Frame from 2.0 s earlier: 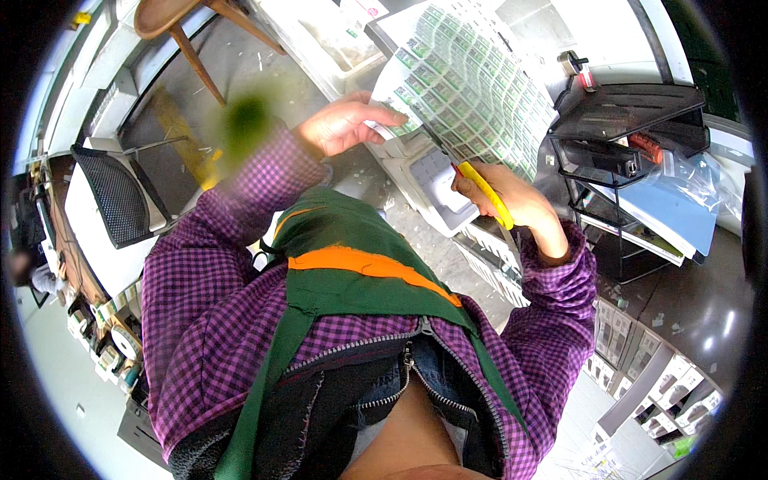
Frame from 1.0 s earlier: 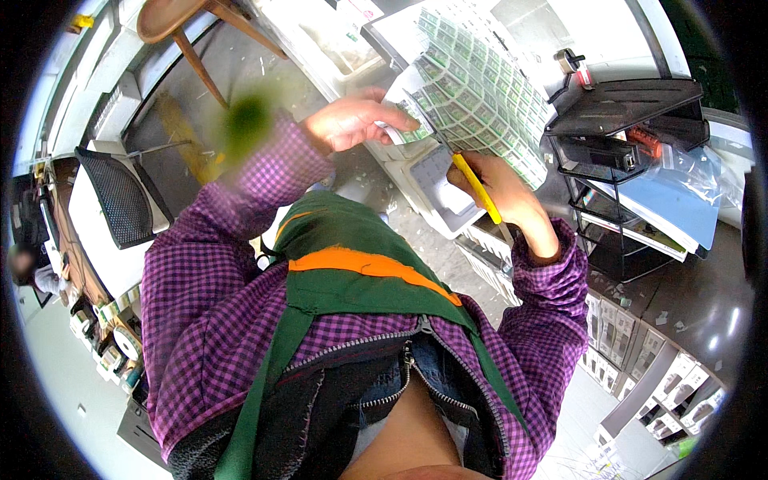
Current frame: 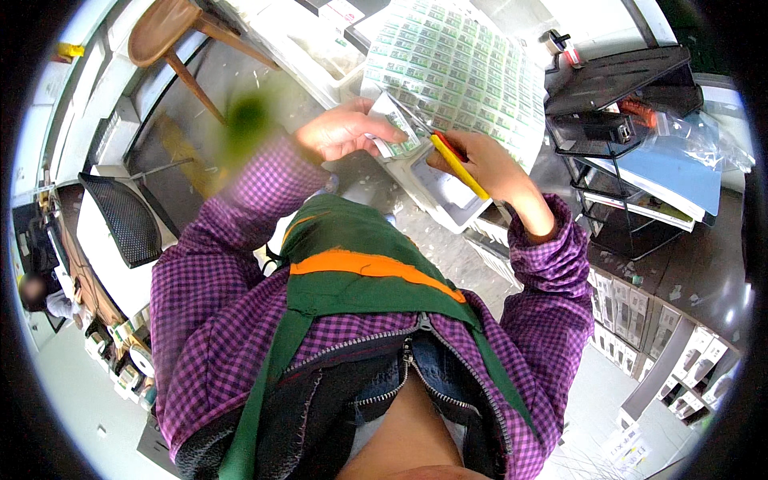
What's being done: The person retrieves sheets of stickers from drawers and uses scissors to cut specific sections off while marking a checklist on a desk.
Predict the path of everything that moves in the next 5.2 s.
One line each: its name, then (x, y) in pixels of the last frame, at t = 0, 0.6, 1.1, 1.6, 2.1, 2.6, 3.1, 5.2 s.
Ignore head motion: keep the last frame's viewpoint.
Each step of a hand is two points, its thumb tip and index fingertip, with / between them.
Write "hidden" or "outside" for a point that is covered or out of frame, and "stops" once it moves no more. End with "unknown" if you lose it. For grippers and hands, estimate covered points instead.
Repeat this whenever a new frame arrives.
scissors with yellow and red handles: (439, 144) (540, 207) (555, 225) stops
large green sticker sheet: (456, 78) (462, 83) (494, 71) (468, 37) (538, 37) (670, 388) (664, 356) hidden
small piece of green stickers: (392, 130) (351, 97) outside outside (530, 18) (632, 195) (609, 313) hidden
black tethered pen: hidden hidden hidden hidden hidden (535, 147) (535, 147) (514, 58)
left hand: (398, 136)/(408, 125) (343, 92)/(349, 81) (438, 15)/outside outside unknown
right hand: (432, 160)/(440, 150) (527, 215)/(544, 208) (531, 173)/(577, 156) (503, 153)/(547, 122) (615, 139)/(638, 124) (610, 471)/(627, 471) (630, 440)/(641, 430) (495, 49)/(486, 49)

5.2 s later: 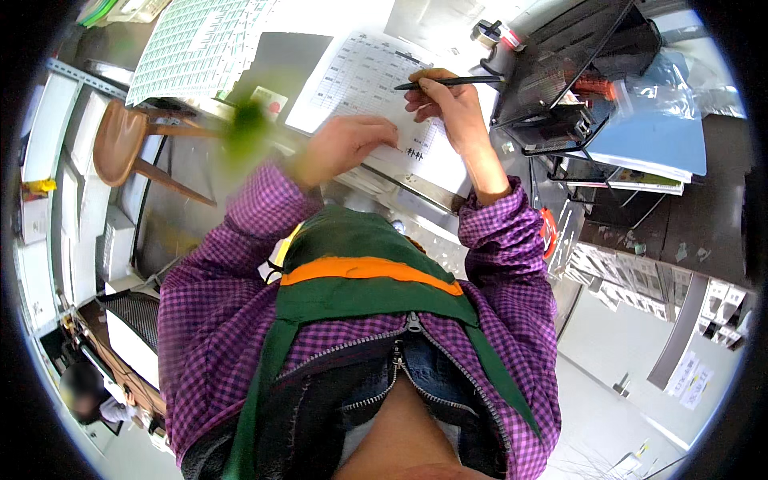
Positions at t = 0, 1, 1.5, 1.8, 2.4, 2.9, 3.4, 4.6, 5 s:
small piece of green stickers: hidden hidden hidden hidden hidden (362, 79) (213, 57) hidden hidden
black tethered pen: (446, 82) (441, 96) (444, 95) (447, 96) (447, 95) (469, 103) (515, 127) (510, 129) (502, 133)
left hand: (381, 143)/(393, 138) (376, 136)/(385, 129) (375, 138)/(385, 129) (374, 137)/(385, 129) (373, 134)/(385, 126) (332, 85)/(338, 77) (194, 38)/(191, 39) (287, 69)/(288, 61) (304, 70)/(304, 64)
right hand: (424, 82)/(415, 84) (408, 110)/(418, 109) (411, 107)/(420, 108) (412, 104)/(421, 105) (413, 104)/(422, 104) (428, 101)/(434, 100) (483, 113)/(491, 114) (482, 111)/(478, 121) (472, 116)/(469, 126)

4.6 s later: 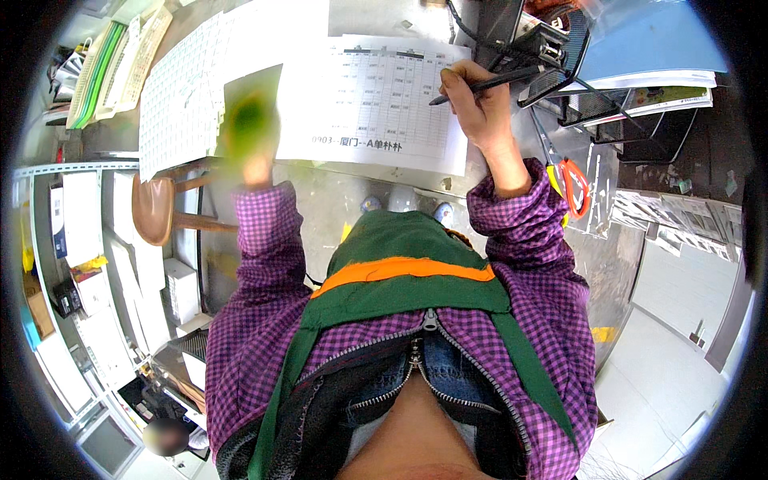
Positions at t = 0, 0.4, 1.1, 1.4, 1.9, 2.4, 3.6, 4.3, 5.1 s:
black tethered pen: (482, 85) (476, 94) (473, 93) (471, 92) (443, 90) (441, 89) (435, 97) (416, 106) (414, 106)
left hand: (260, 105)/(258, 97) (268, 103)/(268, 97) (270, 104)/(269, 97) (270, 104)/(268, 97) (269, 105)/(268, 98) (270, 104)/(269, 97) (273, 103)/(273, 95) (280, 104)/(280, 96) (268, 135)/(272, 123)
right hand: (441, 79)/(444, 89) (435, 87)/(439, 98) (435, 88)/(437, 96) (434, 89)/(435, 97) (418, 97)/(428, 105) (413, 97)/(425, 101) (417, 101)/(419, 83) (417, 104)/(419, 57) (399, 109)/(399, 77)

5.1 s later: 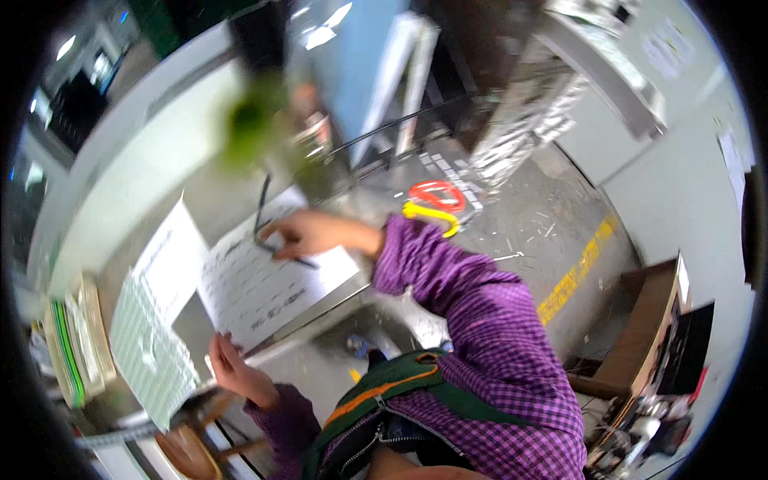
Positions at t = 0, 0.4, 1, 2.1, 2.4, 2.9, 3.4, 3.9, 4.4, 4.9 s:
black tethered pen: (288, 254) (306, 257) stops
white labeled plastic drawer: (606, 74) (606, 74) (618, 79) (588, 27) (588, 27) hidden hidden hidden hidden hidden
white labeled plastic drawer: hidden (618, 33) (618, 33) (639, 41) (643, 61) (640, 66) stops
large green sticker sheet: hidden hidden hidden (648, 50) (648, 50) (648, 50) (647, 48) (647, 19) (622, 1) outside
strip of green stickers: hidden hidden hidden hidden hidden hidden hidden (644, 52) (643, 52) (632, 25)
left hand: (222, 344)/(218, 335) (441, 297)/(437, 288) (619, 109)/(622, 84) (565, 30)/(569, 15) (614, 26)/(616, 14) (639, 27)/(639, 18) (643, 38)/(637, 20) (640, 13)/(636, 3) (638, 2)/outside outside
right hand: (280, 265)/(264, 244) (459, 300)/(446, 287) (556, 204)/(548, 203) (657, 72)/(643, 54) (679, 114)/(653, 85) (656, 67)/(642, 34) (651, 53)/(646, 46) (654, 26)/(649, 19) (647, 61)/(640, 47) (640, 28)/(635, 20)

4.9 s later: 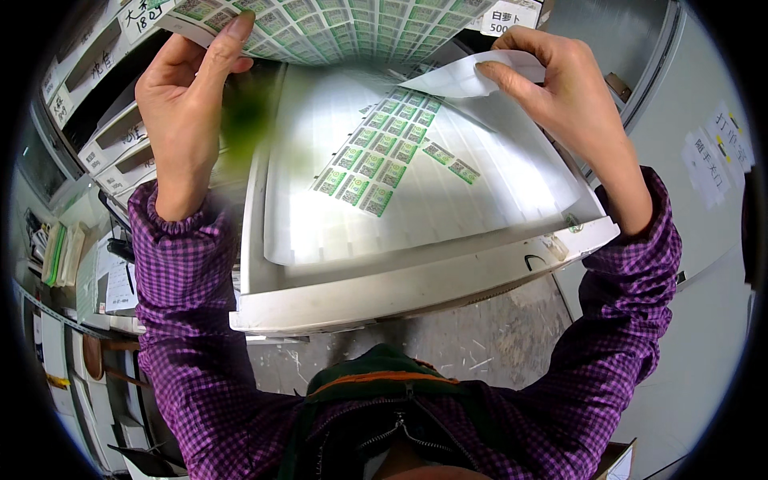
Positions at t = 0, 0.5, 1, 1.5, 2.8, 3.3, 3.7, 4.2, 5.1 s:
large green sticker sheet: (342, 30) (355, 40) (376, 40) (388, 38) (413, 33) (404, 44) (401, 45) (387, 46) (354, 125)
strip of green stickers: (462, 78) (453, 110) (394, 100) (394, 100) (456, 111) (400, 95) (400, 95) hidden hidden
strip of green stickers: (382, 146) (382, 146) (371, 149) (421, 107) (446, 161) (414, 165) (415, 157) (415, 107) hidden
left hand: (230, 37)/(232, 25) (244, 44)/(245, 30) (270, 45)/(271, 28) (297, 37)/(298, 22) (314, 29)/(319, 15) (310, 39)/(313, 24) (322, 43)/(325, 34) (317, 48)/(318, 44) (298, 125)/(316, 85)
right hand: (499, 76)/(503, 58) (501, 103)/(493, 90) (446, 157)/(413, 131) (471, 110)/(453, 98) (511, 125)/(497, 110) (458, 163)/(423, 141) (475, 169)/(412, 145) (426, 123)/(413, 111) unknown

